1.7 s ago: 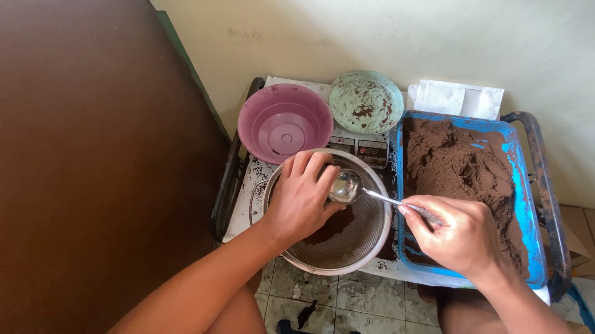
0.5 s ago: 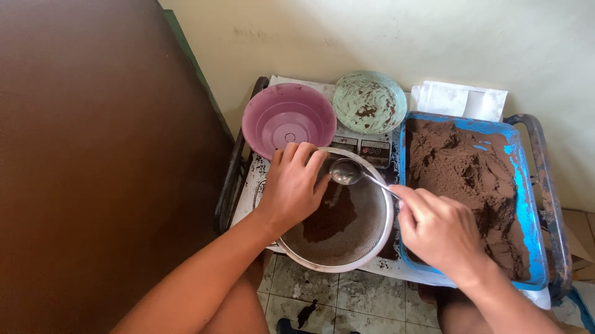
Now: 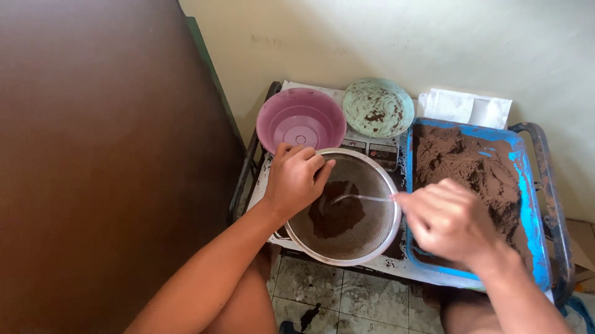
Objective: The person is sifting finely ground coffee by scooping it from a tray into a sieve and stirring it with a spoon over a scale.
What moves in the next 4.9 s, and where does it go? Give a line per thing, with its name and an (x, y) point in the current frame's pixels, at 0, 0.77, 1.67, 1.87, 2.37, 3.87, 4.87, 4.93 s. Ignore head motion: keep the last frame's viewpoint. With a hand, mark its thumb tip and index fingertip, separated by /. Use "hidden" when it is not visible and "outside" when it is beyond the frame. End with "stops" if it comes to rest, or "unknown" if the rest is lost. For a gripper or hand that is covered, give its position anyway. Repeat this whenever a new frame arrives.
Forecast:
metal spoon: (374, 199) (361, 167) (369, 149) (367, 158) (364, 161) (404, 162) (410, 182) (408, 180)
left hand: (332, 162)/(319, 172) (322, 160)/(320, 159) (344, 135)/(347, 126) (354, 153)/(351, 129) (346, 157)/(339, 132) (362, 162)/(362, 155) (392, 202)/(391, 199) (389, 199)/(391, 196)
right hand: (408, 202)/(393, 203) (386, 178)/(381, 170) (378, 174)/(369, 165) (378, 185)/(370, 177) (387, 183)/(370, 179) (434, 137)/(408, 152) (423, 144)/(407, 174) (420, 142)/(404, 169)

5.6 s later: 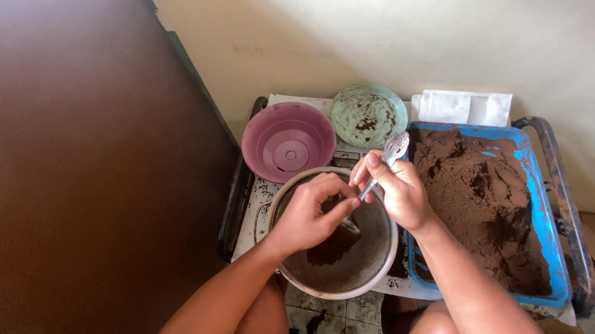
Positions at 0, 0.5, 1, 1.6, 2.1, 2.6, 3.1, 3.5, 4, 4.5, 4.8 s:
metal spoon: (367, 190) (373, 192) (366, 189) (365, 186) (366, 187) (368, 193) (371, 200) (368, 197) (370, 200) (368, 206) (364, 207)
left hand: (357, 202)/(356, 202) (356, 209)/(354, 207) (357, 204)/(353, 207) (355, 202)/(351, 206) (354, 202)/(352, 207) (357, 204)/(353, 209) (364, 213)/(356, 217) (359, 208)/(352, 212) (360, 209)/(353, 219) (360, 215)/(351, 230) (354, 216)/(343, 231)
right hand: (370, 154)/(355, 182) (384, 156)/(367, 187) (388, 158)/(378, 154) (416, 146)/(392, 139) (391, 166)/(382, 153) (394, 171)/(387, 167) (402, 162)/(395, 169) (400, 170)/(388, 169) (401, 178)/(387, 170) (406, 186)/(391, 175) (404, 191)/(392, 177)

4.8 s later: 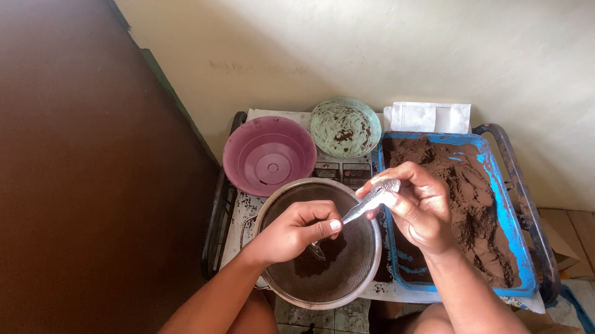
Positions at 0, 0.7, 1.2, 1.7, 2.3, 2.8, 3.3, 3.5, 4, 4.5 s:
metal spoon: (351, 215) (347, 210) (348, 211) (347, 210) (345, 205) (335, 197) (345, 200) (345, 197) (344, 204) (345, 198)
left hand: (341, 224)/(331, 240) (338, 217)/(328, 236) (338, 218)/(327, 235) (338, 213)/(330, 230) (325, 197)/(326, 193) (305, 181)/(310, 191) (299, 180)/(303, 184) (298, 180)/(303, 179) (297, 180)/(301, 179) (296, 180)/(298, 176)
right hand: (386, 197)/(375, 184) (419, 181)/(418, 177) (427, 182)/(419, 187) (377, 199)/(365, 191) (359, 200)/(352, 205) (356, 197)/(344, 197) (366, 196)/(354, 199) (370, 193)/(359, 194) (362, 197)/(351, 199) (368, 192)/(353, 193)

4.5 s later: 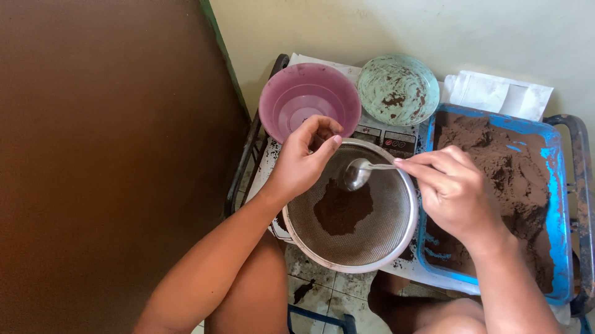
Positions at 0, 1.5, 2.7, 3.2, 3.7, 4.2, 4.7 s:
metal spoon: (388, 167) (365, 172) (378, 186) (359, 185) (404, 184) (370, 181) (388, 180)
left hand: (338, 137)/(341, 133) (333, 148)/(338, 142) stops
right hand: (415, 165)/(398, 162) (397, 170)/(369, 168) (411, 185)/(382, 181) (389, 182)/(365, 180) (440, 179)/(410, 183) (402, 175)/(378, 178) (414, 174)/(396, 181)

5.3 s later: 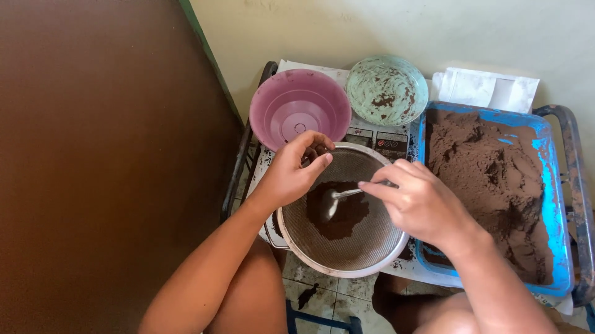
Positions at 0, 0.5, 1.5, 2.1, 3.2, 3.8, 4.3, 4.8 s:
metal spoon: (356, 191) (384, 184) (351, 205) (398, 179) (399, 169) (350, 205) (397, 178) (369, 196)
right hand: (384, 184)/(367, 193) (409, 183)/(391, 182) (373, 195)/(357, 200) (433, 163)/(407, 175) (431, 156)/(406, 166) (369, 193)/(355, 199) (425, 168)/(403, 175) (387, 185)/(379, 193)

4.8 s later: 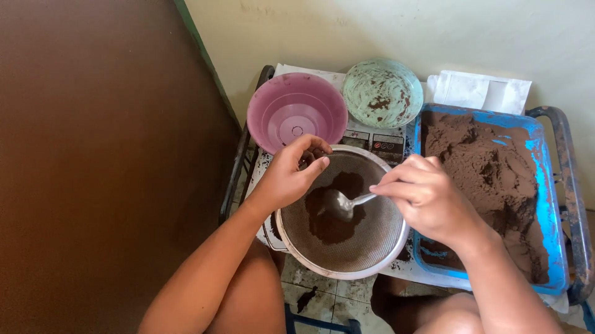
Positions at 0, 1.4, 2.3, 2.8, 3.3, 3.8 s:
metal spoon: (366, 198) (382, 192) (373, 177) (384, 188) (367, 170) (386, 193)
right hand: (384, 186)/(376, 195) (410, 196)/(393, 193) (405, 185)/(385, 182) (415, 194)/(395, 183) (402, 180)/(376, 170) (410, 208)/(400, 195)

